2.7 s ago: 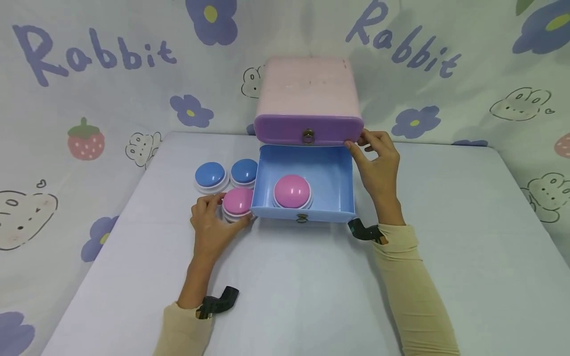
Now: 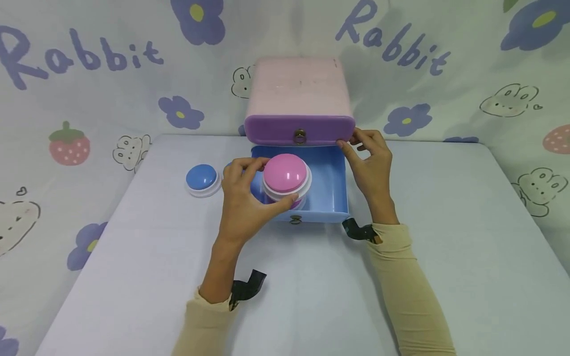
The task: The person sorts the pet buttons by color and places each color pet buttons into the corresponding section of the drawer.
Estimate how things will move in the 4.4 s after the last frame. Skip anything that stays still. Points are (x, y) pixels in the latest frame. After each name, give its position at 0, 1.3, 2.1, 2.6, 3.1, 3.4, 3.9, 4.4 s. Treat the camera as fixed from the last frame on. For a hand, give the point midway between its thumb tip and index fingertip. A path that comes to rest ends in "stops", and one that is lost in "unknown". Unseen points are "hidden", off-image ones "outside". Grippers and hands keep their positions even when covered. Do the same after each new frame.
pink pet button: (286, 176) (325, 178) (321, 194) (321, 194) (321, 194) (321, 194) (326, 187) (324, 182)
left hand: (272, 181) (311, 179) (296, 196) (286, 227) (288, 225) (291, 225) (296, 219) (295, 212)

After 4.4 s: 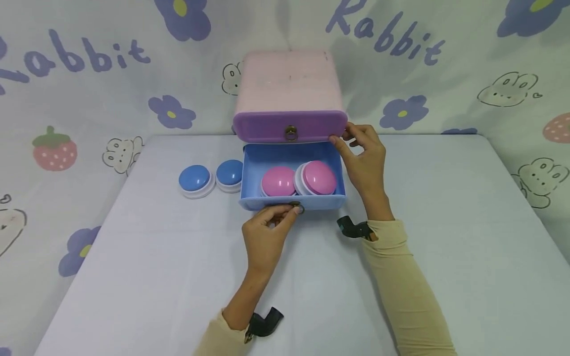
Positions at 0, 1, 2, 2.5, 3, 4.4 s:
pink pet button: (316, 179) (313, 158) (313, 152) (313, 149) (315, 146) hidden
light blue drawer: (292, 179) (290, 170) (290, 167) (290, 164) (290, 160) (290, 153)
left hand: (287, 211) (282, 187) (283, 178) (283, 172) (282, 165) (224, 159)

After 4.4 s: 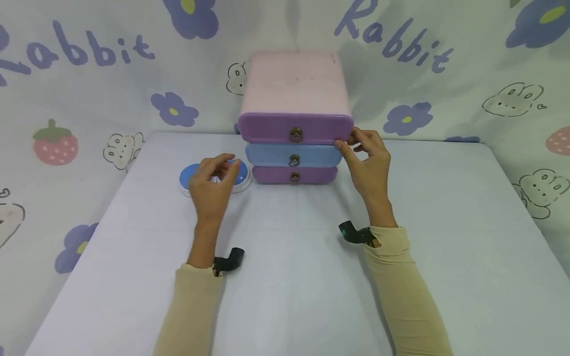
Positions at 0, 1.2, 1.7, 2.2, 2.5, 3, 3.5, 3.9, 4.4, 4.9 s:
purple drawer: (295, 176) (295, 176) (298, 175) (296, 176) (296, 178) (297, 185) (296, 193) (295, 198) (295, 200) (293, 205)
left hand: (228, 160) (283, 179) (283, 180) (282, 182) (282, 185) (280, 198) (279, 215) (277, 226) (276, 233) (276, 243)

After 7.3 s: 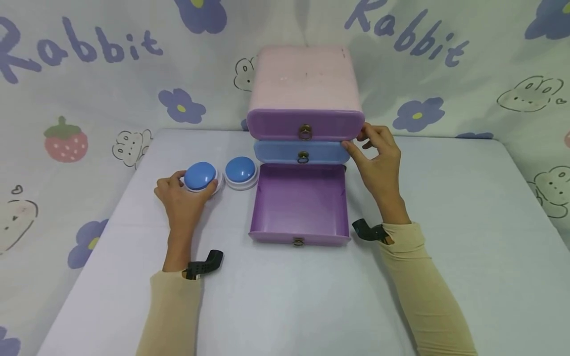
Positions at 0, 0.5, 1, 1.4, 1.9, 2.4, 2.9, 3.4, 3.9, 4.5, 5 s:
blue pet button: (201, 178) (216, 170) (262, 180) (280, 188) (284, 197) stops
blue pet button: (240, 172) (240, 172) (240, 172) (240, 172) (240, 172) (240, 172) (241, 171) (235, 167) (245, 171) (299, 185) (326, 191)
left hand: (189, 177) (203, 170) (250, 180) (267, 186) (232, 175) (224, 174) (229, 173) (225, 171) (233, 171) (287, 187) (314, 193)

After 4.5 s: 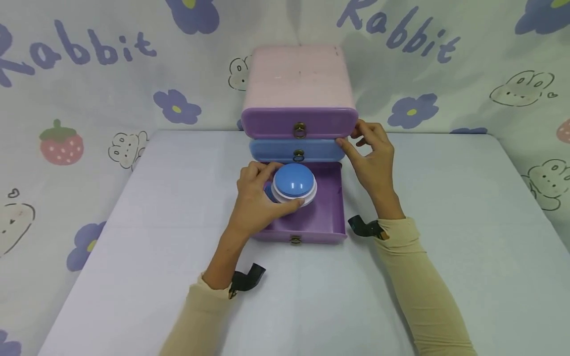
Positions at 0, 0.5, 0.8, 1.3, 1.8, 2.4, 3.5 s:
purple drawer: (297, 205) (297, 205) (297, 205) (297, 205) (297, 205) (299, 201) (300, 185)
blue pet button: (272, 193) (272, 193) (272, 193) (272, 193) (272, 193) (281, 192) (282, 169)
blue pet button: (294, 183) (320, 189) (318, 205) (318, 205) (318, 205) (318, 203) (317, 172)
left hand: (282, 185) (309, 191) (312, 189) (295, 197) (284, 239) (285, 241) (288, 202)

